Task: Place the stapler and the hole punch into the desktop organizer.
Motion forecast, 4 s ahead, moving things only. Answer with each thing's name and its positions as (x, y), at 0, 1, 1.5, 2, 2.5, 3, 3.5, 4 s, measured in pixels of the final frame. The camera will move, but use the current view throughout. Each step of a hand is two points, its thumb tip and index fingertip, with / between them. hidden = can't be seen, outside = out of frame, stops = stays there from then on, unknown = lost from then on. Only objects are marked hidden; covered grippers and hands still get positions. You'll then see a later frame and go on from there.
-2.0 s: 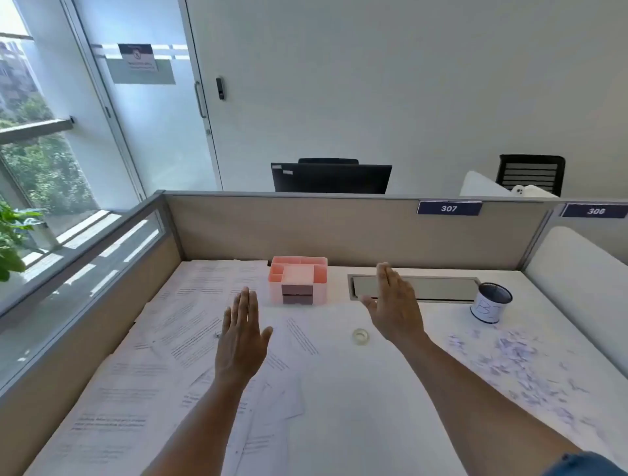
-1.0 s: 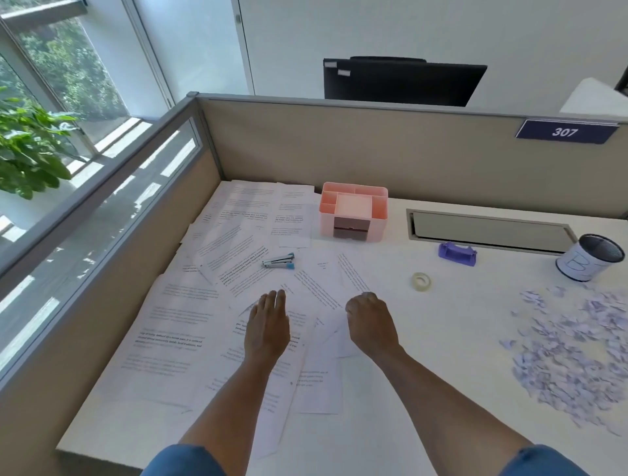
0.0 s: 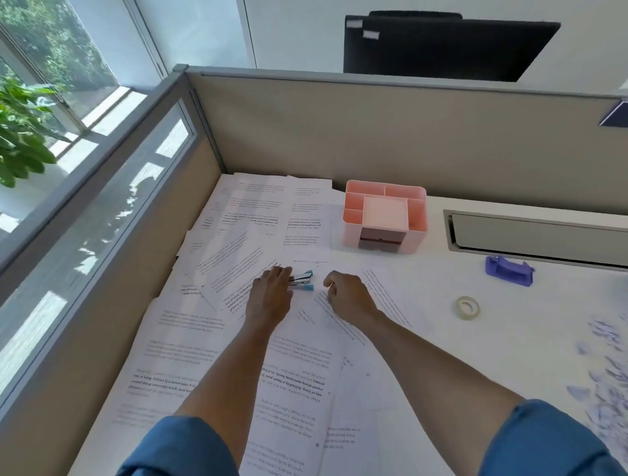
small blue stapler: (297, 281) (334, 245) (357, 193) (356, 201) (351, 215) (353, 219) stops
left hand: (288, 289)/(289, 271) (328, 259)/(323, 248) (353, 192)/(354, 179) (353, 202)/(348, 194) (351, 219)/(347, 211) (348, 216)/(347, 215) (349, 214)/(350, 207) (404, 243)/(411, 232)
right hand: (335, 293)/(328, 285) (335, 244)/(338, 239) (363, 187)/(367, 182) (363, 199)/(363, 193) (360, 213)/(360, 208) (358, 215)/(359, 212) (365, 218)/(363, 206) (433, 245)/(428, 231)

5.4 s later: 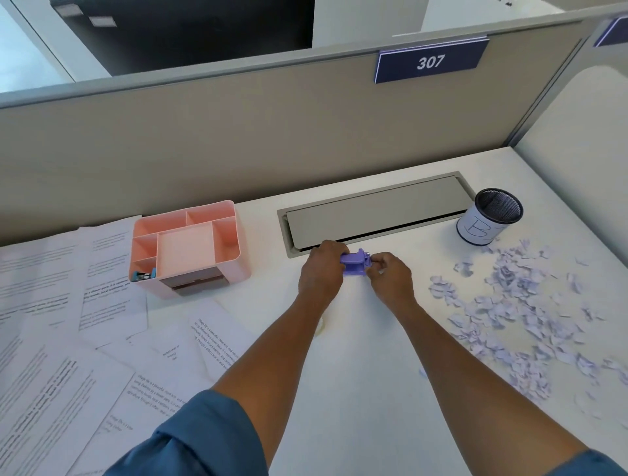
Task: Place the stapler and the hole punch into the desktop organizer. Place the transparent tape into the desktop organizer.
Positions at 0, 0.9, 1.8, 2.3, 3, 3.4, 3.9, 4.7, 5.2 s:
purple hole punch: (355, 262) (299, 253) (227, 232) (226, 243) stops
roll of transparent tape: (319, 326) (319, 326) (319, 326) (319, 326) (319, 326) (319, 326) (319, 326) (312, 321) (246, 286)
left hand: (336, 266)/(346, 256) (220, 279)/(215, 251) (217, 290)/(191, 249) (214, 291)/(190, 249) (213, 293)/(187, 250) (212, 292)/(189, 250) (243, 328)/(237, 291) (241, 360)/(211, 331) (241, 361)/(211, 331)
right hand: (372, 269)/(372, 262) (320, 242)/(320, 233) (236, 221)/(236, 209) (223, 233)/(227, 227) (225, 239)/(225, 236) (226, 242)/(227, 233) (280, 285)/(283, 267) (307, 340)/(315, 313) (237, 304)/(246, 285)

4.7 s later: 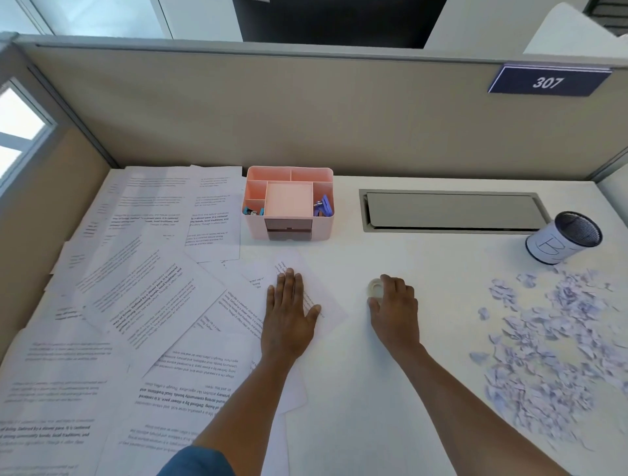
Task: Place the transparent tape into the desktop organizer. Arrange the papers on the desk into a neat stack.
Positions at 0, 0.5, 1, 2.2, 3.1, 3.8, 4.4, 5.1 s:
roll of transparent tape: (377, 290) (337, 240) (305, 193) (294, 201) stops
left hand: (315, 303)/(294, 273) (315, 303)/(294, 273) (314, 303)/(294, 274) (313, 302)/(293, 272) (237, 426)/(207, 384) outside/(145, 439) outside/(155, 439) outside/(148, 443)
right hand: (372, 302)/(383, 282) (329, 252)/(341, 239) (302, 203)/(307, 194) (322, 294)/(318, 274) (322, 402)/(325, 362) outside/(242, 439) outside/(234, 445) (210, 472)/(237, 439)

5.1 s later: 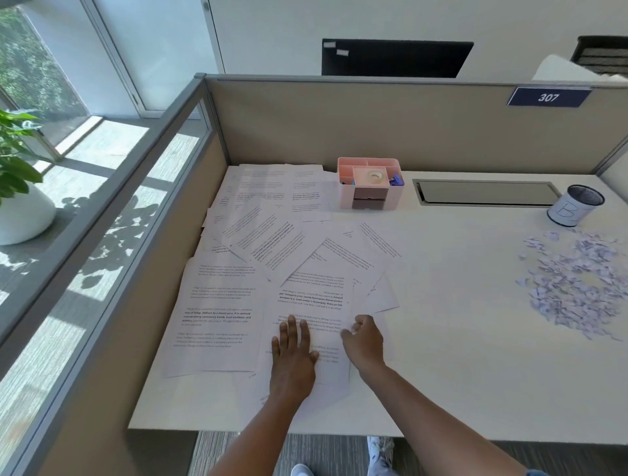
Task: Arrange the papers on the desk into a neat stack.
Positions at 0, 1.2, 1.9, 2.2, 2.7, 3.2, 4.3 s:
printed paper sheet: (309, 322) (311, 317) (346, 303) (356, 297) (360, 294) (371, 277) (378, 277)
printed paper sheet: (275, 243) (275, 243) (275, 243) (275, 243) (275, 243) (275, 243) (294, 258)
left hand: (311, 346)/(298, 316) (337, 362)/(298, 319) (318, 329)/(295, 301) (321, 307)/(307, 300) (327, 308)/(323, 300) (297, 272)/(281, 252) (295, 271)/(267, 256)
right hand: (344, 331)/(356, 319) (326, 321)/(344, 307) (373, 306)/(373, 304) (385, 303)/(385, 298) (386, 296)/(384, 288) (393, 279)/(393, 271) (400, 278)/(400, 273)

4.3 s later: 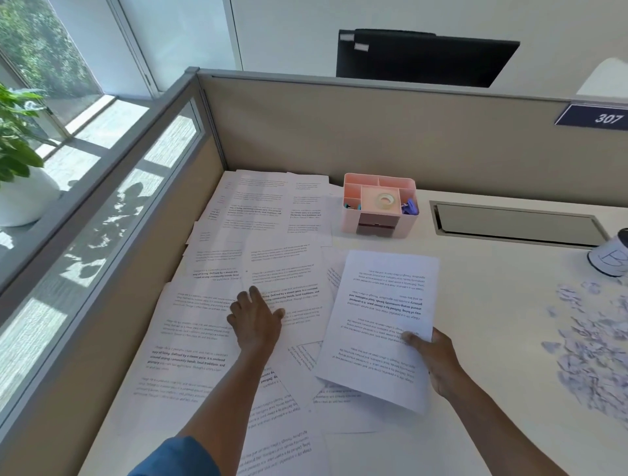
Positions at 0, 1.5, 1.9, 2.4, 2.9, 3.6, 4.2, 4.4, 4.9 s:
printed paper sheet: (379, 324) (418, 336) (440, 354) (437, 348) (383, 348) (377, 357) (387, 372) (390, 373) (394, 374)
printed paper sheet: (285, 290) (354, 328) (369, 343) (376, 350) (378, 343) (374, 353) (385, 370) (388, 371) (392, 372)
printed paper sheet: (319, 329) (319, 329) (319, 329) (319, 329) (319, 329) (319, 329) (319, 329) (319, 329) (330, 320)
left hand: (282, 310)/(252, 290) (337, 351)/(320, 329) (350, 337)/(333, 326) (358, 344)/(339, 336) (350, 353)/(338, 336) (311, 354)/(305, 340) (291, 337)/(280, 319) (291, 318)/(282, 299) (304, 314)/(287, 286)
right hand: (403, 334)/(403, 326) (407, 342)/(404, 332) (415, 359)/(408, 345) (414, 346)/(406, 337) (415, 334)/(406, 337) (402, 356)/(400, 343) (410, 368)/(412, 361) (412, 363)/(414, 362) (417, 366)/(418, 356)

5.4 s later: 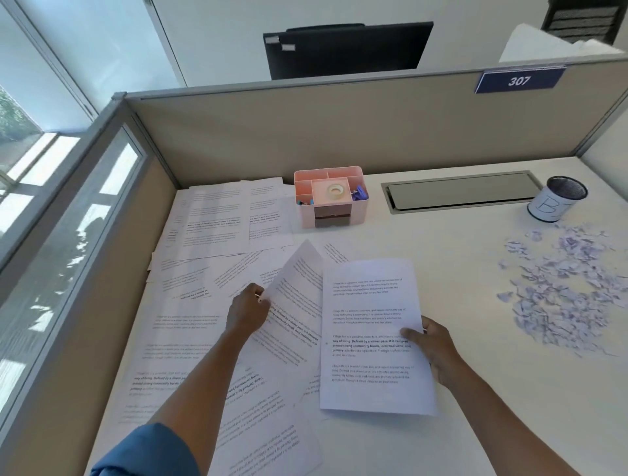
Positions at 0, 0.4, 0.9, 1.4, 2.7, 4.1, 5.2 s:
printed paper sheet: (375, 337) (387, 332) (398, 329) (335, 363) (390, 310) (376, 330) (314, 356)
printed paper sheet: (373, 335) (385, 330) (396, 326) (332, 360) (390, 308) (376, 328) (314, 353)
printed paper sheet: (294, 312) (288, 301) (388, 412) (395, 451) (458, 357) (475, 424) (273, 396)
printed paper sheet: (172, 373) (172, 373) (172, 373) (172, 373) (172, 373) (172, 373) (198, 370)
left hand: (264, 299)/(261, 295) (243, 294)/(236, 284) (292, 344)/(294, 338) (294, 372)/(284, 348) (362, 331)/(349, 310) (343, 343)/(343, 337) (200, 380)/(181, 361)
right hand: (400, 331)/(401, 321) (414, 331)/(416, 320) (389, 331)/(387, 318) (370, 327)/(359, 329) (424, 315)/(429, 313) (408, 346)/(410, 341) (330, 360)/(331, 355)

